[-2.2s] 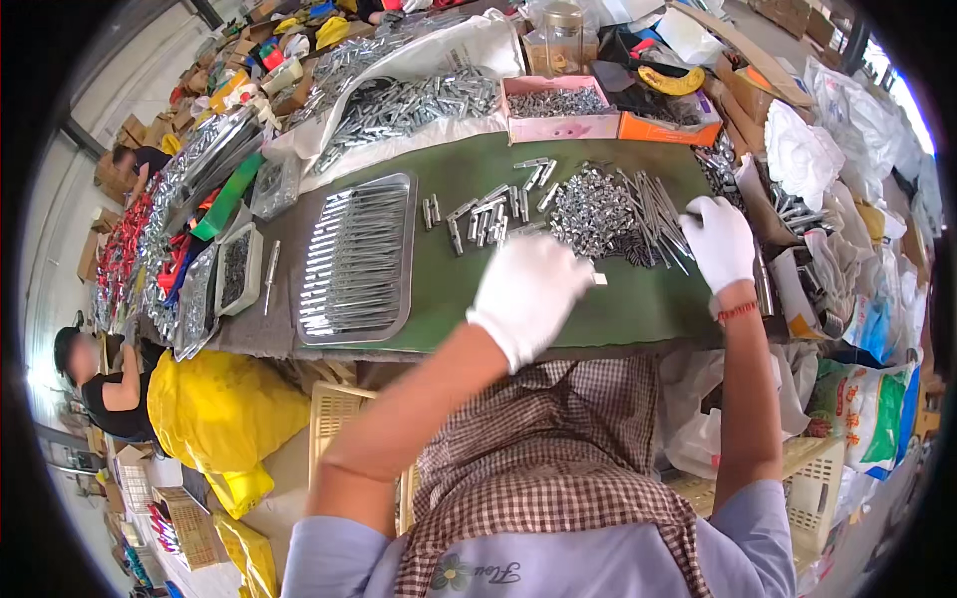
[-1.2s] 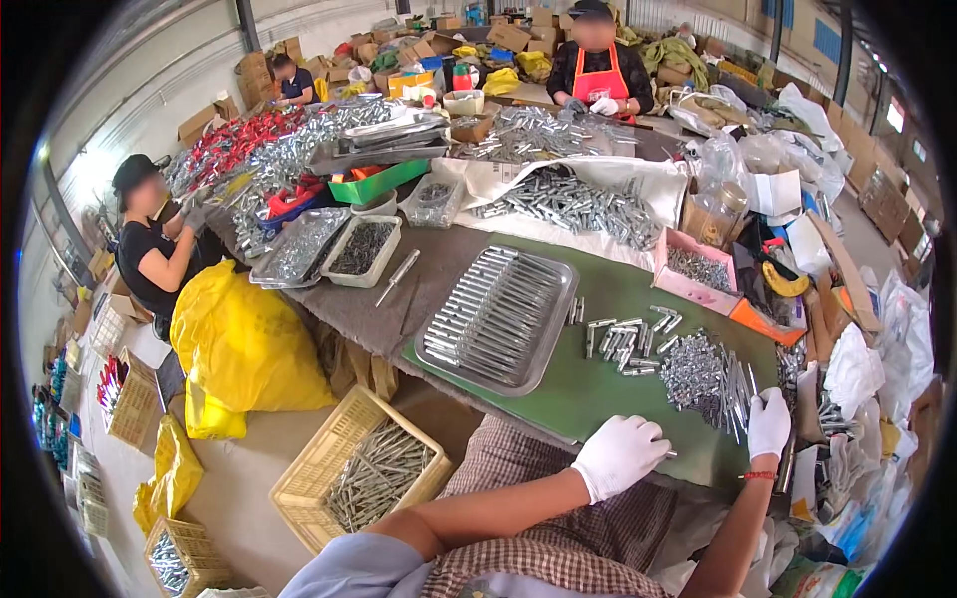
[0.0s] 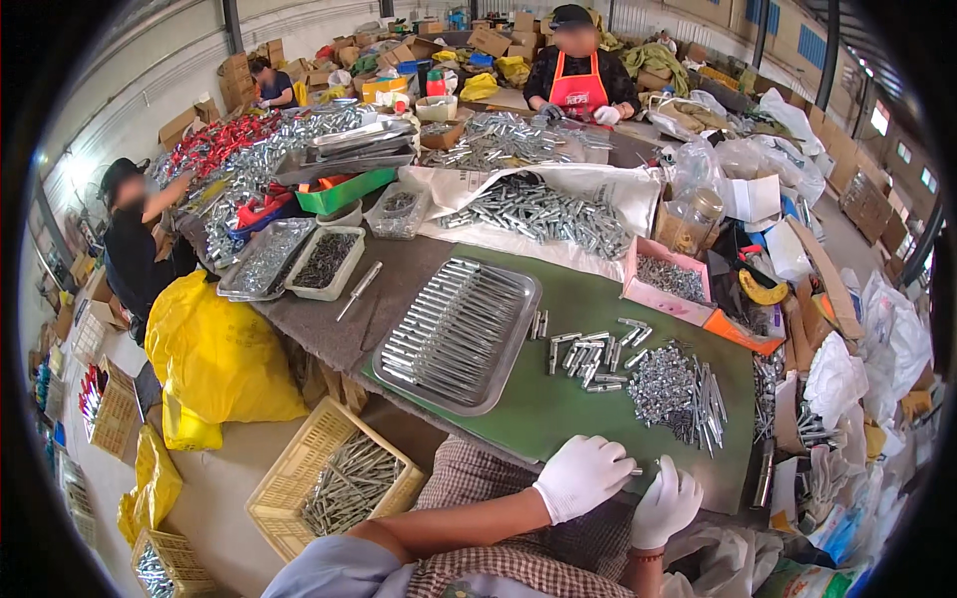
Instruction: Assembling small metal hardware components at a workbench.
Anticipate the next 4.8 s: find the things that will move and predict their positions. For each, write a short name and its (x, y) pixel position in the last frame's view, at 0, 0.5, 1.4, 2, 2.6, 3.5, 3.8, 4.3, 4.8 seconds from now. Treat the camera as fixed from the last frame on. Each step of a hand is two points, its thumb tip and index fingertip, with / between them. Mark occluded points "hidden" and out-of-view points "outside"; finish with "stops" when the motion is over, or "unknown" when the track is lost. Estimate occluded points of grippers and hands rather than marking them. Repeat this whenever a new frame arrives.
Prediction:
right hand: (662, 474)/(664, 458) (665, 472)/(667, 458) (667, 473)/(669, 460) (667, 464)/(669, 453) (673, 467)/(676, 456) (669, 470)/(669, 461) (664, 479)/(663, 470) (663, 477)/(660, 471) (671, 424)/(672, 422)

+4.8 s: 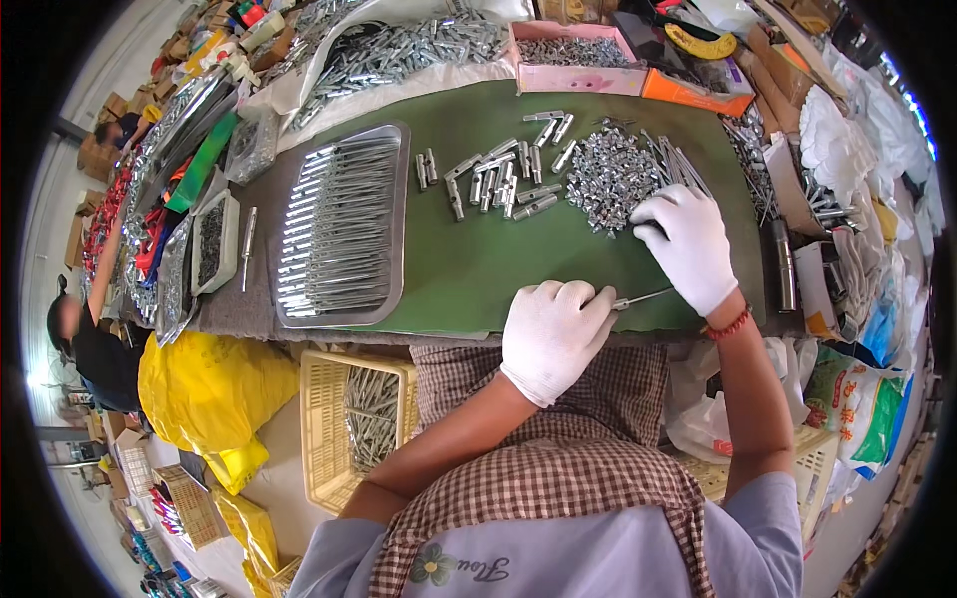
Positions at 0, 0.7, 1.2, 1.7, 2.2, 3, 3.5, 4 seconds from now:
thin pointed metal rod: (649, 296) (645, 297) (640, 297) (641, 297) (631, 301) (628, 298) hidden hidden
right hand: (643, 225)/(642, 222) (642, 229)/(642, 222) (633, 251)/(625, 246) (636, 258)/(625, 242) (636, 304)/(638, 298) (631, 303)/(637, 300) stops

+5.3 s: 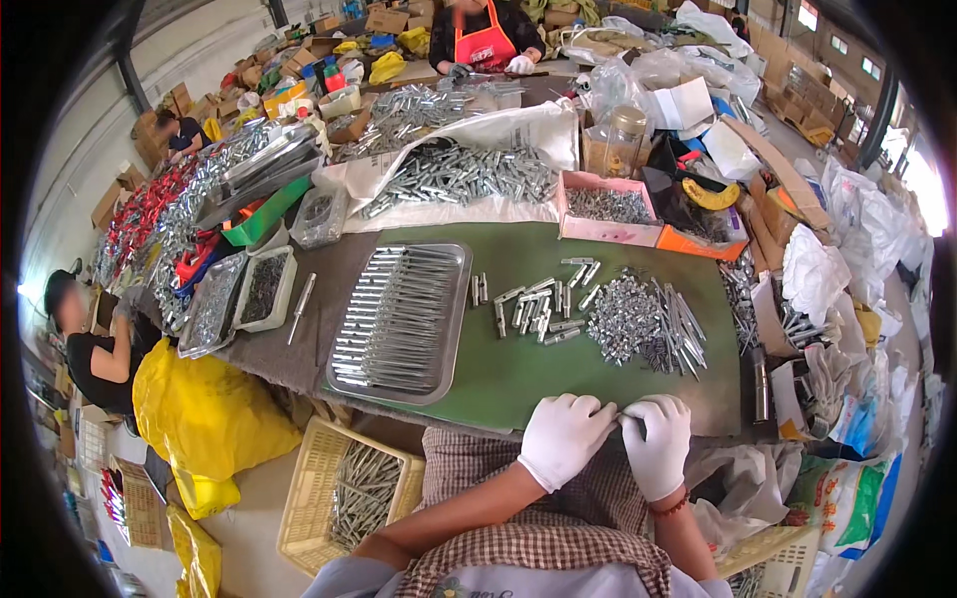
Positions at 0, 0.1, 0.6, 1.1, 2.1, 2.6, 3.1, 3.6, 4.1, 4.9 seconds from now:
thick steel cylindrical tool: (761, 386) (761, 386) (761, 386) (737, 389) hidden hidden hidden (759, 382) stops
short silver metal barrel: (616, 416) (617, 417) (616, 413) (620, 417) (634, 421) (386, 257) (405, 249) hidden hidden hidden
thin pointed metal rod: hidden hidden (646, 408) (651, 412) (655, 415) (407, 255) (428, 250) hidden hidden hidden
short silver metal barrel: (501, 320) (501, 320) (501, 320) (501, 320) (501, 320) (501, 320) (501, 320) (558, 371) (616, 423) (618, 421)
thin pointed metal rod: hidden hidden hidden hidden hidden hidden hidden (655, 416) (648, 420) (635, 421)
left hand: (609, 428)/(612, 408) (608, 428)/(612, 409) (605, 423)/(609, 408) (609, 428)/(609, 415) (619, 425)/(611, 426) (385, 262)/(383, 254) (401, 254)/(402, 252) (487, 334)/(495, 332) (602, 427)/(608, 419) (604, 429)/(607, 420)
right hand: (624, 420)/(631, 416) (624, 421)/(631, 415) (688, 408)/(701, 384) (727, 411)/(750, 374) (713, 369)/(714, 363) (718, 351)/(721, 350) (741, 381)/(740, 368) (677, 427)/(678, 420) (668, 423)/(667, 418) (647, 402)/(648, 393)

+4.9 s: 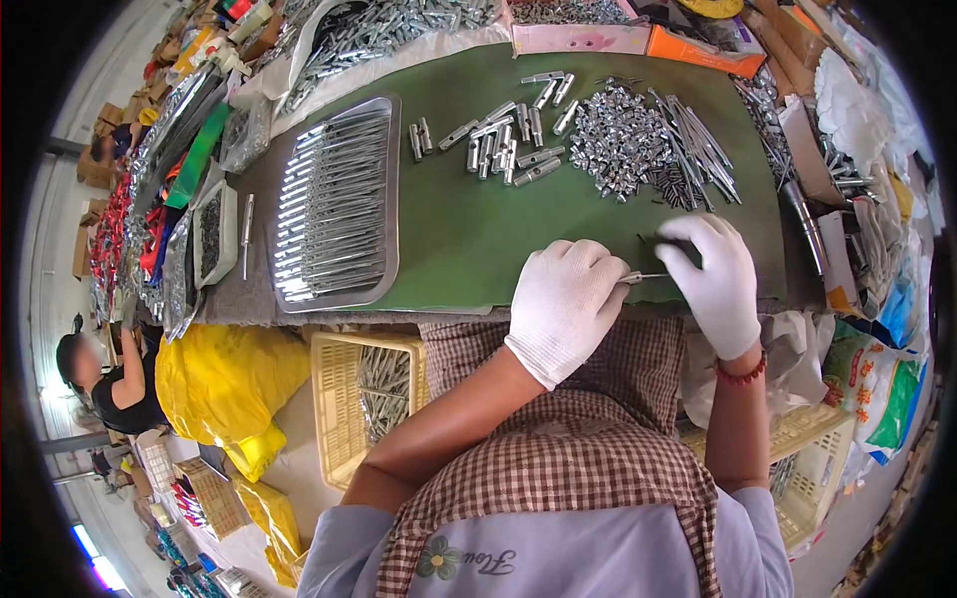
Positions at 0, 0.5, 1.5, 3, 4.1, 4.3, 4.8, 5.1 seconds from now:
thick steel cylindrical tool: (809, 232) (809, 232) (801, 208) (812, 249) stops
thin pointed metal rod: (655, 275) (655, 273) (677, 272) (656, 276) hidden hidden hidden hidden
left hand: (616, 288)/(618, 276) (617, 289)/(618, 276) (621, 284)/(622, 274) (606, 278)/(598, 271) (414, 123)/(414, 115) (386, 75)/(383, 78) (294, 99)/(292, 107) (453, 116)/(458, 116)
right hand: (667, 248)/(667, 236) (664, 260)/(665, 245) (800, 235)/(811, 205) (721, 167)/(726, 159) (736, 225)/(731, 213) (730, 239)/(727, 226) (723, 238)/(722, 230) (717, 238)/(716, 234)

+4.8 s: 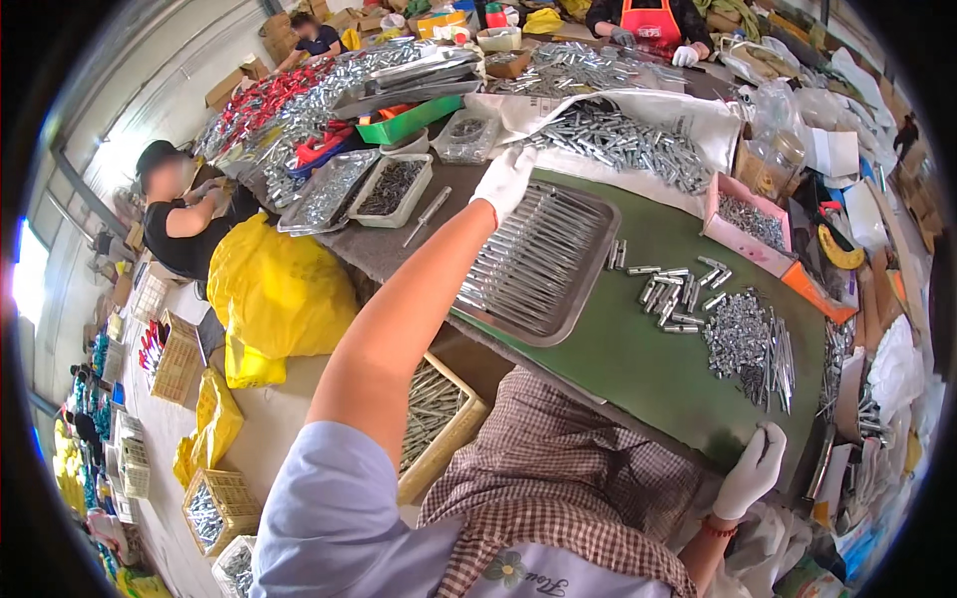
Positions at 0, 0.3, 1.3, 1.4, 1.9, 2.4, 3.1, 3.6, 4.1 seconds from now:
thick steel cylindrical tool: (819, 466) (819, 466) (819, 466) (819, 466) (819, 466) (819, 466) (819, 466) (819, 466) (828, 445)
short silver metal barrel: (643, 271) (643, 271) (699, 432) (700, 435) (700, 430) (700, 427) (698, 428) (689, 427) (699, 428)
left hand: (541, 153)/(525, 151) (641, 252)/(640, 253) (682, 435)/(688, 424) (683, 435)/(684, 428) (679, 438)/(687, 427) (682, 434)/(686, 427) stops
right hand: (763, 436)/(764, 430) (759, 434)/(760, 431) (722, 454)/(724, 444) (721, 453)/(722, 446) (721, 449)/(723, 441) (718, 442)/(721, 435) (723, 432)/(722, 423) (701, 442)/(705, 433) (813, 466)/(836, 445)

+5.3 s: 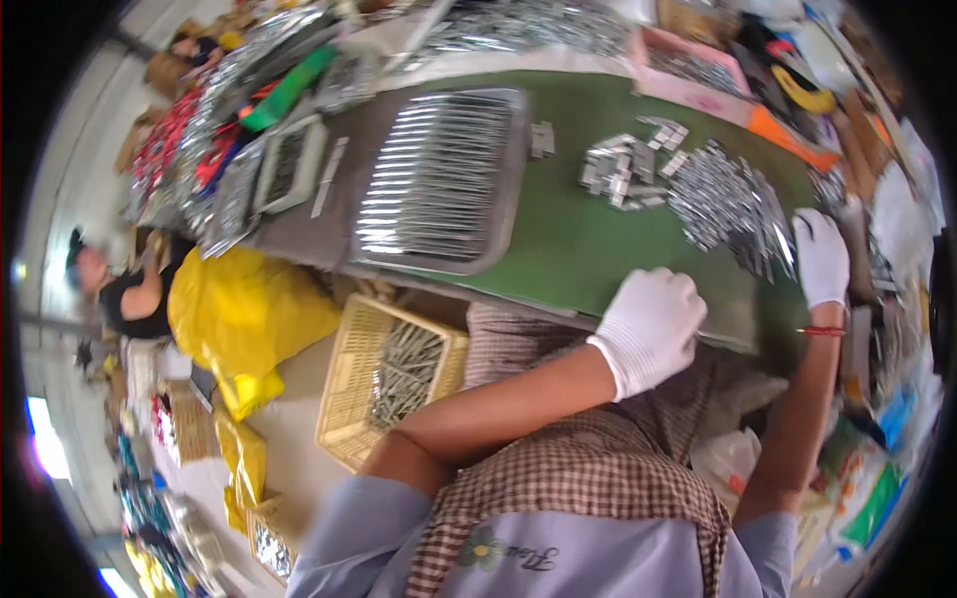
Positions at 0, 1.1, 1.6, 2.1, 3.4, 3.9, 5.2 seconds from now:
thick steel cylindrical tool: hidden (786, 191) (838, 334) stops
thin pointed metal rod: hidden hidden (712, 287) (707, 314) (719, 316) (713, 306) (716, 314)
left hand: (684, 332)/(682, 320) (525, 122)/(531, 119) (599, 151)/(600, 148) (660, 324)/(667, 306) (666, 322)/(668, 312) (668, 317)/(671, 306) (667, 322)/(666, 312)
right hand: (800, 218)/(800, 213) (802, 215)/(798, 200) (736, 308)/(731, 295) (726, 325)/(728, 318) (744, 244)/(749, 238) (708, 308)/(713, 292) (773, 326)/(790, 297)

